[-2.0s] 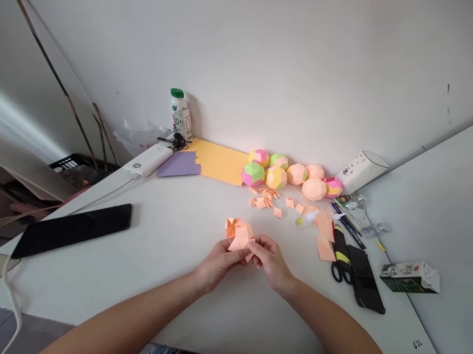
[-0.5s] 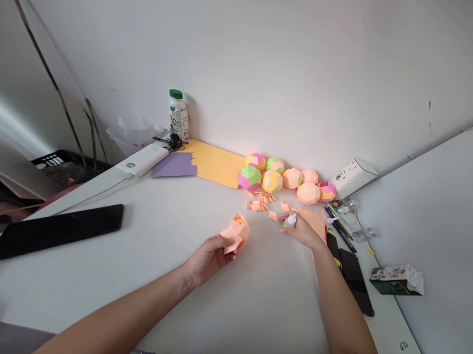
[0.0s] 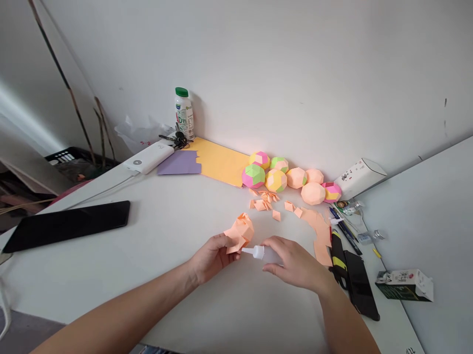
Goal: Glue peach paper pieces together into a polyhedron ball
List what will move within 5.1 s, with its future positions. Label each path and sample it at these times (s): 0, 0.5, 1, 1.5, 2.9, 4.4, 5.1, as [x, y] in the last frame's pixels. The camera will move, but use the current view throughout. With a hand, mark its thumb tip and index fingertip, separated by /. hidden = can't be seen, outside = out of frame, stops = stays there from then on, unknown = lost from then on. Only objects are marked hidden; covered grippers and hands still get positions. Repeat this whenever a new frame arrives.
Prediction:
small white glue bottle: [266, 255] [265, 251] [266, 251] [266, 251] [267, 249] [268, 253] [289, 216]
right hand: [265, 266]/[260, 250] [264, 263]/[259, 246] [265, 261]/[260, 246] [265, 260]/[260, 246] [266, 259]/[266, 247] [268, 262]/[264, 250] [282, 220]/[282, 216]

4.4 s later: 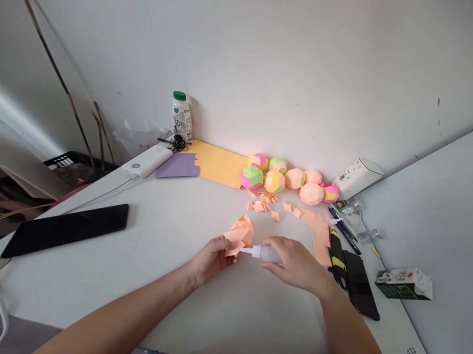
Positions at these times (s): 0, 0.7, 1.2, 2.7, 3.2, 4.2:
partly assembled peach paper ball: [239, 234] [238, 232] [239, 233] [233, 226] stops
small white glue bottle: [265, 254] [286, 217] [279, 218] [268, 253] stops
small folded peach paper piece: [275, 216] hidden hidden [247, 244] stops
left hand: [238, 247]/[242, 243] [236, 244]/[242, 237] [239, 246]/[242, 238] [236, 234]/[238, 236] stops
right hand: [267, 263]/[263, 251] [280, 221]/[281, 216] [276, 227]/[273, 220] [266, 266]/[261, 238] [268, 263]/[264, 251] [272, 256]/[262, 250]

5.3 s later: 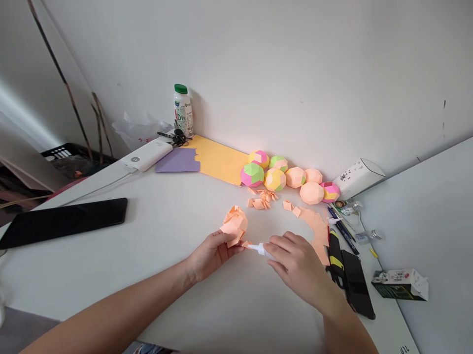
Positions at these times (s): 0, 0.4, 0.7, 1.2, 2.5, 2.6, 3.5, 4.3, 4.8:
partly assembled peach paper ball: [235, 224] [235, 225] [235, 226] [234, 226] [234, 225] [234, 225] [232, 224] [235, 230] [233, 235]
small white glue bottle: [266, 251] [262, 250] [279, 240] [300, 210] [296, 212] stops
small folded peach paper piece: [246, 244] [246, 244] [247, 246] [247, 245] [246, 244] [248, 244] [259, 230] [261, 231] [253, 246]
left hand: [237, 235]/[235, 242] [238, 234]/[238, 240] [237, 233]/[242, 236] [236, 234]/[240, 233] [235, 234]/[240, 230] [235, 233]/[239, 232] [238, 234]/[237, 238] [242, 239]/[247, 232] [235, 231]/[246, 234]
right hand: [272, 257]/[263, 253] [273, 253]/[261, 251] [277, 244]/[272, 231] [289, 210]/[297, 207] [251, 250]/[251, 251] [252, 245]/[253, 250] [263, 226]/[262, 238] [268, 227]/[265, 239] [260, 245]/[259, 252]

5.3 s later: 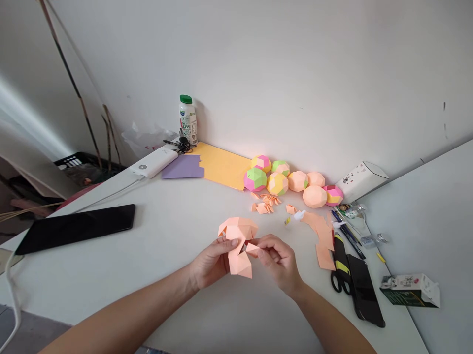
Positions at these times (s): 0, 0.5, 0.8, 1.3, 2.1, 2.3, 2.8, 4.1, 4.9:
left hand: [240, 240]/[247, 243] [242, 240]/[251, 239] [243, 240]/[253, 236] [242, 240]/[252, 238] [244, 241]/[254, 237] [244, 242]/[254, 239] [245, 243]/[253, 244] [248, 246]/[252, 251] [249, 248]/[251, 251]
right hand: [260, 252]/[257, 253] [258, 251]/[253, 252] [257, 251]/[253, 252] [258, 249]/[253, 251] [257, 250]/[254, 254] [256, 250]/[251, 252] [253, 249]/[252, 256] [251, 250]/[258, 253] [250, 253]/[259, 251]

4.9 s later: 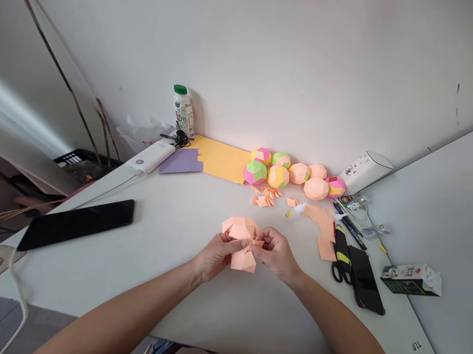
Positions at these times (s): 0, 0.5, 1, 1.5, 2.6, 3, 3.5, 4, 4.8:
partly assembled peach paper ball: [241, 241] [241, 239] [239, 236] [243, 235] [240, 284] [237, 285] [238, 276] [238, 280] [237, 280]
left hand: [249, 241]/[252, 244] [250, 245]/[255, 237] [247, 239]/[251, 225] [254, 249]/[259, 230] [256, 277]/[260, 257] [253, 269]/[252, 267] [246, 257]/[241, 259] [245, 263]/[239, 265] [244, 263]/[241, 265]
right hand: [251, 246]/[260, 244] [253, 241]/[260, 241] [255, 238]/[257, 230] [255, 242]/[259, 227] [260, 276]/[247, 239] [260, 266]/[250, 239] [261, 257]/[266, 263] [260, 266]/[268, 271] [261, 266]/[270, 272]

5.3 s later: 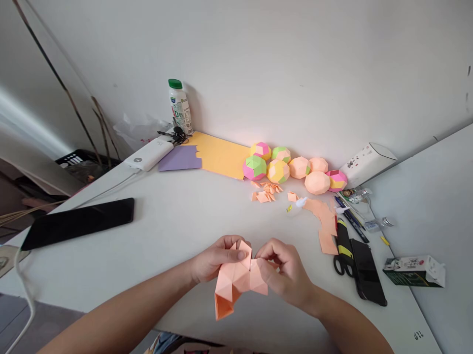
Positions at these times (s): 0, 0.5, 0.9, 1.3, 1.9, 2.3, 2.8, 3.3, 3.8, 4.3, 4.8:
right hand: [259, 264]/[266, 269] [258, 266]/[264, 271] [259, 265]/[262, 270] [261, 260]/[268, 266] [261, 259]/[269, 265] [261, 259]/[268, 265] [261, 258]/[270, 264] [261, 258]/[270, 264] [261, 257]/[270, 263] [261, 256]/[269, 261] [264, 254]/[273, 257]

